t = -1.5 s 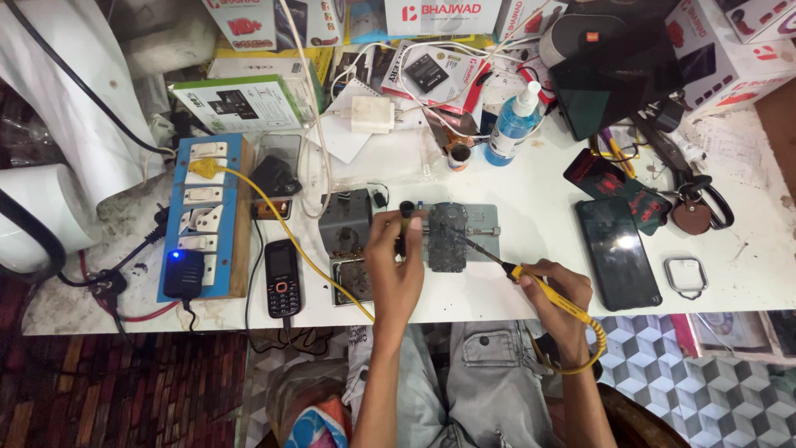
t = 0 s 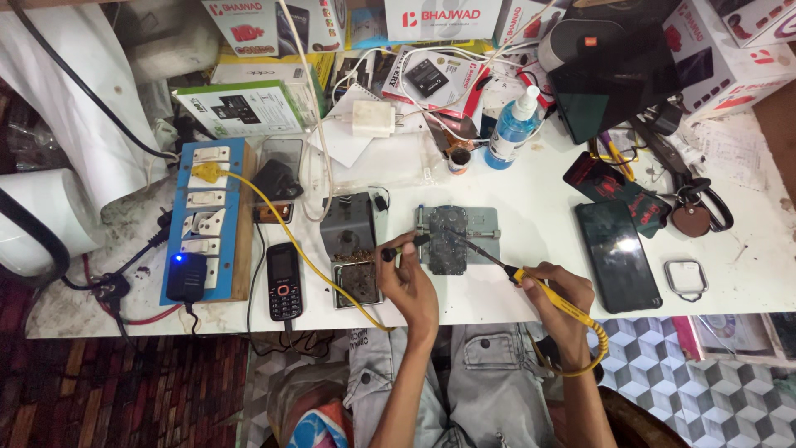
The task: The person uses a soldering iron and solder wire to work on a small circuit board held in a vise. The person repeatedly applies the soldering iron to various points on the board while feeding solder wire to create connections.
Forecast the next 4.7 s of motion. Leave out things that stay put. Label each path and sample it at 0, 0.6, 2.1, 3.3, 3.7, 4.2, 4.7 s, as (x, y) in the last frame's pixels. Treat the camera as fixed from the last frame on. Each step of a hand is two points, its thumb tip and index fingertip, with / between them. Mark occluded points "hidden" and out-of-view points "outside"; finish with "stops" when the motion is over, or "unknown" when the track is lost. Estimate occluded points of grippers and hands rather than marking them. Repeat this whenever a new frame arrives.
green and black screwdriver: (402, 248) (405, 252) (411, 255) (409, 257) (407, 259) (423, 266) (415, 265)
left hand: (408, 243)/(412, 237) (414, 245)/(419, 239) (423, 246)/(426, 239) (422, 248)/(425, 241) (415, 252)/(419, 246) (437, 259)/(438, 255) (427, 260)/(433, 255)

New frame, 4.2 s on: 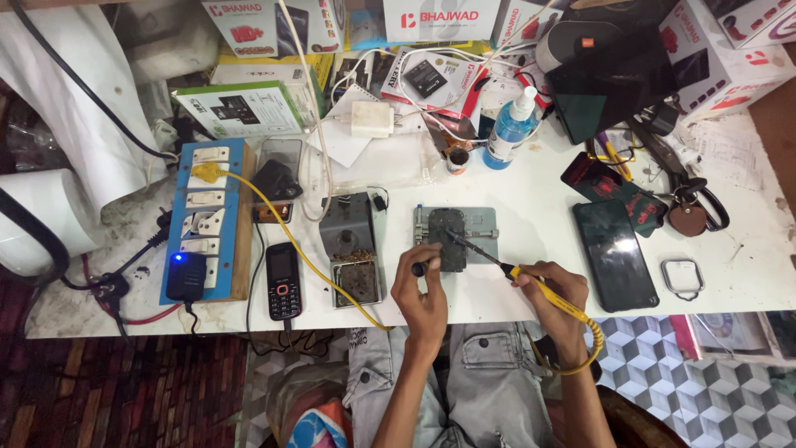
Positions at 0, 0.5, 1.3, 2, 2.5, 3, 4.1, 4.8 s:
green and black screwdriver: (422, 265) (414, 264) (405, 259) stops
left hand: (436, 257)/(436, 254) (426, 259)/(432, 254) (420, 256)/(427, 254) stops

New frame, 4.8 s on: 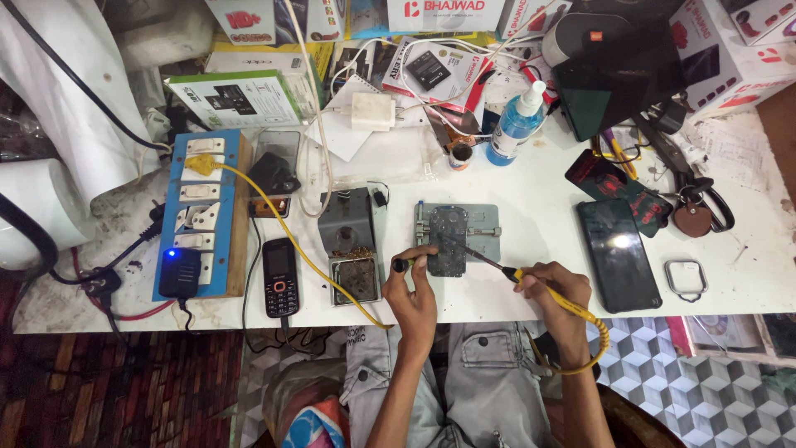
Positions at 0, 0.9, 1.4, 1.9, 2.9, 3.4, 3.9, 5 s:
yellow soldering iron: (527, 279) (530, 275) (532, 274) (530, 275) (522, 286) (527, 274) (530, 270) (537, 265)
green and black screwdriver: (404, 264) (404, 263) (405, 264) (404, 265) (403, 265) (410, 248) (411, 244) (420, 258)
left hand: (420, 257)/(426, 253) (421, 256)/(425, 254) (421, 256)/(426, 253) (420, 256)/(426, 252) (420, 258)/(424, 253) (427, 244)/(434, 241) (425, 240)/(433, 236) (434, 248)/(437, 240)

